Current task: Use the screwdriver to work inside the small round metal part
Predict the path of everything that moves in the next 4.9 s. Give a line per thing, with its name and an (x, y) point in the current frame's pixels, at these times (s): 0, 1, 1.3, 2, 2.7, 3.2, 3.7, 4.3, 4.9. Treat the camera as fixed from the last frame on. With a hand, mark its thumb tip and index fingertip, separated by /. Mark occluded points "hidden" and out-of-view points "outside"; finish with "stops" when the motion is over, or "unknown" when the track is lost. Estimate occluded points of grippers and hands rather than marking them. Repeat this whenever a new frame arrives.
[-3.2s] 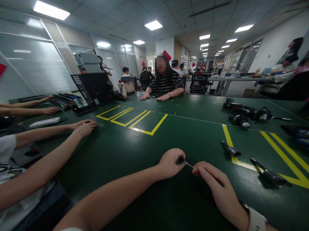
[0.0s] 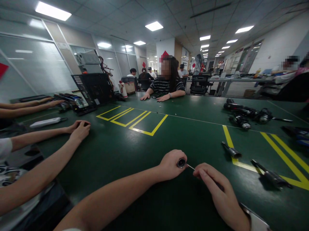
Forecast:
screwdriver with purple handle: (200, 173) (198, 170) (199, 171) (197, 169) (200, 172) (199, 172) (197, 167) (207, 168) (223, 145)
dark round metal part with narrow stem: (181, 162) (179, 160) (180, 162) (179, 160) (181, 161) (181, 161) (179, 157) (178, 154) (183, 154)
left hand: (188, 167)/(185, 165) (185, 164)/(183, 163) (187, 167)/(184, 165) (187, 165)/(184, 162) (187, 165)/(185, 162) (187, 166)/(185, 164) (187, 162)/(182, 159) (179, 156)/(184, 155) (189, 167)/(197, 168)
right hand: (200, 169)/(195, 177) (199, 167)/(193, 173) (200, 165)/(195, 173) (198, 170)/(192, 173) (198, 169)/(195, 178) (197, 169)/(193, 176) (199, 165)/(192, 169) (207, 168)/(203, 170) (215, 148)/(213, 148)

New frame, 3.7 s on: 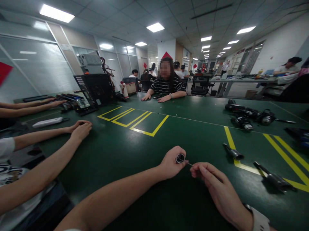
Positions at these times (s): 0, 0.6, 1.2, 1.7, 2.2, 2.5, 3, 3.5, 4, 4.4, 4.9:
screwdriver with purple handle: (199, 169) (208, 170) (225, 146) (237, 150) (240, 146) (234, 144) (204, 163) (202, 163) (205, 163) (213, 160) (212, 172)
dark round metal part with narrow stem: (180, 158) (180, 155) (184, 154) (223, 162) (230, 166) (236, 172) stops
dark round metal part with narrow stem: (234, 153) (234, 153) (233, 152) (232, 151) (239, 146) (227, 145) (192, 168) (192, 167) (195, 162) (185, 152) (185, 154)
left hand: (188, 163)/(184, 160) (180, 157)/(185, 156) (191, 168)/(198, 169) (235, 182)/(239, 178) (251, 185)/(247, 176) (219, 170)/(218, 158) (198, 179)/(202, 162) (192, 174)/(199, 162) (190, 172)/(200, 169) (189, 163)/(188, 153) (185, 158)/(184, 148)
right hand: (200, 167)/(193, 170) (209, 169)/(204, 171) (217, 149)/(215, 149) (234, 155)/(230, 151) (231, 147)/(235, 144) (221, 148)/(224, 145) (195, 169)/(194, 164) (197, 174)/(192, 162) (200, 171)/(196, 157) (206, 162)/(202, 157) (207, 160)/(207, 174)

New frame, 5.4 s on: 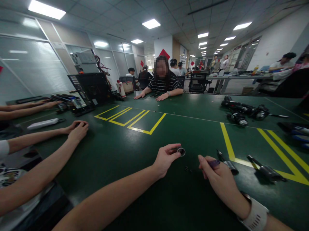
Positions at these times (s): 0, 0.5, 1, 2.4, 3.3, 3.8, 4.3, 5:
screwdriver with purple handle: (205, 166) (202, 170) (195, 170) (204, 167) (197, 171) (196, 170) (195, 173) (196, 175)
right hand: (198, 158)/(201, 173) (198, 170)/(196, 177) (190, 172)/(187, 173) (200, 159)/(201, 174) (193, 174)/(190, 175) (192, 173)/(188, 173) (191, 175)/(187, 175) (192, 176)/(188, 178)

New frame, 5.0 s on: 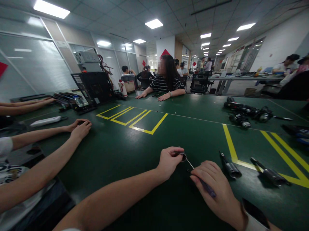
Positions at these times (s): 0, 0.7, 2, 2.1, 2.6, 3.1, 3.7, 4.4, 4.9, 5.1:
screwdriver with purple handle: (199, 176) (207, 171) (199, 170) (199, 171) (198, 174) (198, 173) (198, 174) (198, 173) stops
right hand: (195, 177)/(191, 179) (201, 162)/(203, 178) (194, 171)/(189, 171) (193, 172)/(188, 173) (193, 175)/(188, 174) (193, 175)/(188, 172) (194, 176)/(188, 173) (194, 176)/(188, 173) (194, 173)/(189, 171) (194, 173)/(189, 172)

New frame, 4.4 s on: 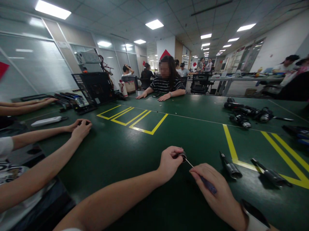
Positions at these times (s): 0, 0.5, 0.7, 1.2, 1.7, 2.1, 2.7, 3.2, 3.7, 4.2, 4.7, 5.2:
screwdriver with purple handle: (198, 173) (198, 172) (199, 171) (198, 173) (196, 173) (201, 164) (201, 163) (201, 164) (205, 158) stops
left hand: (183, 158)/(184, 153) (183, 158)/(184, 151) (183, 158)/(184, 151) (182, 158)/(183, 152) (185, 152)/(183, 145) (184, 153)/(183, 146) (185, 155)/(183, 146) (185, 157)/(185, 147) (185, 154)/(183, 146) (185, 156)/(182, 146) (186, 156)/(184, 147) (184, 154)/(181, 145)
right hand: (195, 177)/(189, 174) (194, 174)/(189, 172) (194, 174)/(189, 172) (194, 175)/(188, 172) (194, 175)/(184, 168) (196, 166)/(190, 162) (196, 163)/(190, 161) (196, 165)/(190, 160) (203, 155)/(198, 153) (198, 159)/(193, 157) (201, 157)/(195, 155) (202, 155)/(198, 153)

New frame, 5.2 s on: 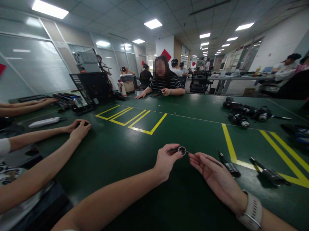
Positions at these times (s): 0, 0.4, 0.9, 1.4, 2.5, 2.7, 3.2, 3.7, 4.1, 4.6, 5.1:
screwdriver with purple handle: (202, 158) (200, 163) (198, 167) (197, 167) (207, 158) (206, 159) (205, 165) (203, 162) (204, 164) (203, 164) (203, 161)
dark round metal part with narrow stem: (181, 151) (180, 152) (179, 154) (179, 154) (181, 141) (181, 143) (184, 151) (184, 156) (185, 156) (185, 155) (183, 152)
left hand: (183, 154)/(180, 145) (182, 154)/(179, 146) (180, 153)/(180, 149) (180, 153)/(180, 149) (183, 145)/(183, 138) (188, 149)/(185, 141) (192, 156)/(187, 154) (193, 160)/(188, 159) (190, 159)/(188, 159) (189, 157)/(187, 158) (191, 157)/(187, 156)
right hand: (201, 155)/(196, 153) (195, 163)/(190, 157) (193, 169)/(186, 160) (192, 170)/(186, 163) (212, 153)/(208, 158) (213, 150)/(208, 158) (199, 162)/(196, 163) (203, 159)/(200, 162) (201, 161)/(197, 166) (200, 160)/(196, 164) (201, 159)/(197, 161)

